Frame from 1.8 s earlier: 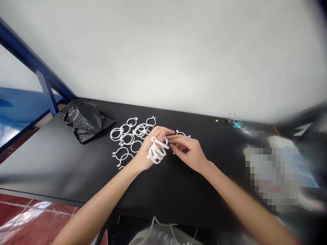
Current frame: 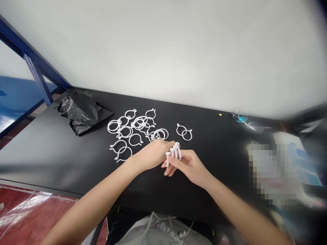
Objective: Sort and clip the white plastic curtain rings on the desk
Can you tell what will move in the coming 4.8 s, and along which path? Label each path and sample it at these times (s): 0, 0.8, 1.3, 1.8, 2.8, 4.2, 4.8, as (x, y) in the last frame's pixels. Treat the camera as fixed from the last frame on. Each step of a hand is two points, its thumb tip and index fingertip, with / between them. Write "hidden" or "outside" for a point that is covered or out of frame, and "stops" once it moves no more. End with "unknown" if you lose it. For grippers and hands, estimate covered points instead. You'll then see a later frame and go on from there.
bunch of white curtain rings: (174, 153) (197, 130) (131, 147) (131, 147) (131, 147) (131, 147) hidden
pair of white curtain rings: (184, 133) (184, 133) (184, 133) (183, 134) (177, 147) hidden hidden
pile of white curtain rings: (131, 131) (131, 131) (131, 131) (131, 131) (131, 131) (132, 133) (145, 131)
left hand: (171, 152)/(169, 157) (186, 156)/(183, 163) (176, 149)/(177, 153) (174, 143)/(172, 146) (177, 147)/(170, 151) (139, 154)/(119, 126) (147, 152)/(149, 123)
right hand: (168, 158)/(165, 165) (187, 131)/(181, 143) (141, 134)/(142, 131) (185, 130)/(185, 132) (176, 151)/(178, 145) (144, 144)/(148, 120) (149, 148)/(148, 121)

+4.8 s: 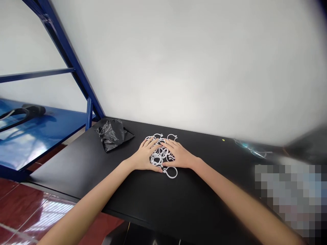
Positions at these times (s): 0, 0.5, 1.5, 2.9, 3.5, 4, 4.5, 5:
pile of white curtain rings: (160, 151) (190, 163) (192, 158) stops
white curtain ring: hidden hidden (181, 163) (196, 171) (185, 156) (157, 151) (160, 152) (160, 152)
white curtain ring: hidden hidden hidden hidden (168, 171) (168, 171) (169, 166) (200, 171)
left hand: (162, 172)/(163, 145) (187, 186)/(190, 153) (183, 170)/(180, 169) (199, 191)/(197, 169) (182, 166)/(182, 151) (154, 155)/(155, 146) (169, 173)/(170, 166) (195, 176)/(200, 164)
right hand: (163, 167)/(162, 143) (194, 184)/(194, 151) (201, 168)/(198, 166) (203, 182)/(203, 176) (203, 182)/(209, 163) (209, 175)/(206, 167) (209, 174)/(205, 171) (201, 180)/(200, 172)

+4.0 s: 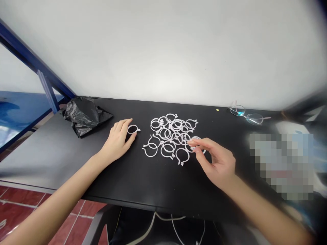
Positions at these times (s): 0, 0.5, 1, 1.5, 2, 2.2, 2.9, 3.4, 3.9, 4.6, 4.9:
white curtain ring: (151, 150) (151, 145) (182, 149) (177, 151) (174, 155) (173, 158) (133, 125) (131, 122) stops
white curtain ring: hidden hidden hidden (155, 141) (155, 141) (155, 141) (155, 141) (155, 141) (156, 144) (179, 151) (176, 163)
left hand: (136, 134)/(137, 124) (153, 152)/(154, 145) (178, 154)/(184, 140) (184, 164)/(182, 144) (187, 167)/(180, 150) (187, 174)/(179, 156) (142, 123)/(138, 124) (137, 122)/(136, 118) (159, 148)/(149, 153) (185, 149)/(185, 143) (183, 172)/(177, 166)
right hand: (196, 150)/(192, 142) (197, 149)/(190, 146) (186, 156)/(185, 148) (185, 154)/(181, 152) (188, 162)/(181, 160) (187, 166)/(181, 165) (198, 163)/(191, 146) (202, 154)/(192, 148) (198, 152)/(190, 148) (189, 156)/(186, 153) (184, 170)/(175, 165)

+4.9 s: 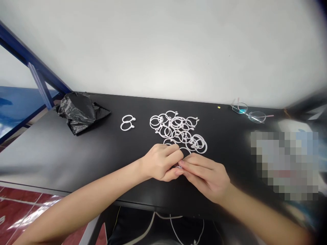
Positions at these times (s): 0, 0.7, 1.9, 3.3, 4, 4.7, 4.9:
white curtain ring: (178, 164) hidden (127, 121) stops
white curtain ring: (155, 122) (155, 122) (154, 128) (175, 155) (179, 156) (152, 129) (138, 125)
left hand: (185, 172)/(178, 165) (144, 114)/(141, 121) (159, 125)/(160, 127) (178, 148)/(175, 148) (180, 158)/(175, 159) (162, 129)/(156, 131) (149, 125)/(143, 125)
right hand: (186, 170)/(176, 165) (198, 152)/(197, 136) (191, 153)/(192, 135) (185, 152)/(183, 144) (181, 161)/(178, 159) (178, 164)/(178, 152) (177, 168)/(175, 158)

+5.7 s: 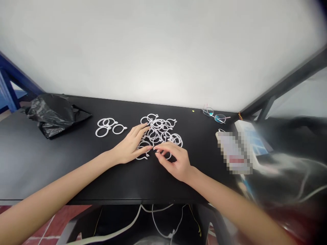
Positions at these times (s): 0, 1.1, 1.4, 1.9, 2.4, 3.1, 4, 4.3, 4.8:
white curtain ring: hidden (138, 131) (146, 152) (143, 160) (142, 166) (144, 148) (124, 124) stops
left hand: (150, 146)/(152, 128) (142, 136)/(145, 131) (155, 158)/(156, 148) (144, 163)/(152, 161) (140, 167)/(150, 168) (150, 149)/(151, 144) (132, 121)/(133, 120) (142, 129)/(146, 122) (144, 130)/(144, 131)
right hand: (159, 154)/(155, 150) (166, 145)/(160, 142) (160, 156)/(154, 150) (154, 167)/(145, 166) (152, 174)/(143, 172) (162, 154)/(158, 149) (176, 135)/(173, 133) (175, 133)/(173, 131) (168, 136)/(165, 135)

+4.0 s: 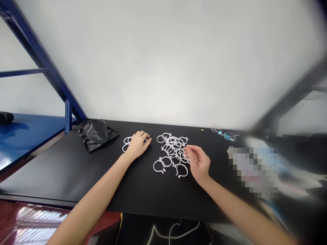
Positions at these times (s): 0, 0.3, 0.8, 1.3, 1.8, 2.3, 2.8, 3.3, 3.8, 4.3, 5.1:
white curtain ring: (161, 139) (161, 139) (159, 142) (170, 150) (171, 157) (171, 164) (148, 137) (147, 137) (142, 137) stops
white curtain ring: (159, 166) (159, 166) (159, 166) (159, 166) (159, 166) (159, 166) (159, 166) (159, 166) (160, 165) (162, 164) (157, 158)
left hand: (150, 139)/(150, 139) (159, 146)/(161, 140) (160, 146)/(160, 148) (170, 158)/(171, 157) (173, 158)/(176, 154) (170, 163)/(171, 170) (155, 138)/(154, 139) (154, 139)/(153, 139) (170, 166)/(164, 158) (170, 162)/(163, 159) (155, 156)/(160, 155)
right hand: (189, 150)/(186, 148) (188, 148)/(186, 146) (182, 151)/(180, 149) (179, 150)/(176, 144) (177, 159)/(176, 161) (173, 165)/(173, 169) (182, 158)/(180, 154) (185, 154)/(183, 152) (185, 153)/(183, 151) (184, 153)/(182, 152) (171, 161)/(169, 164)

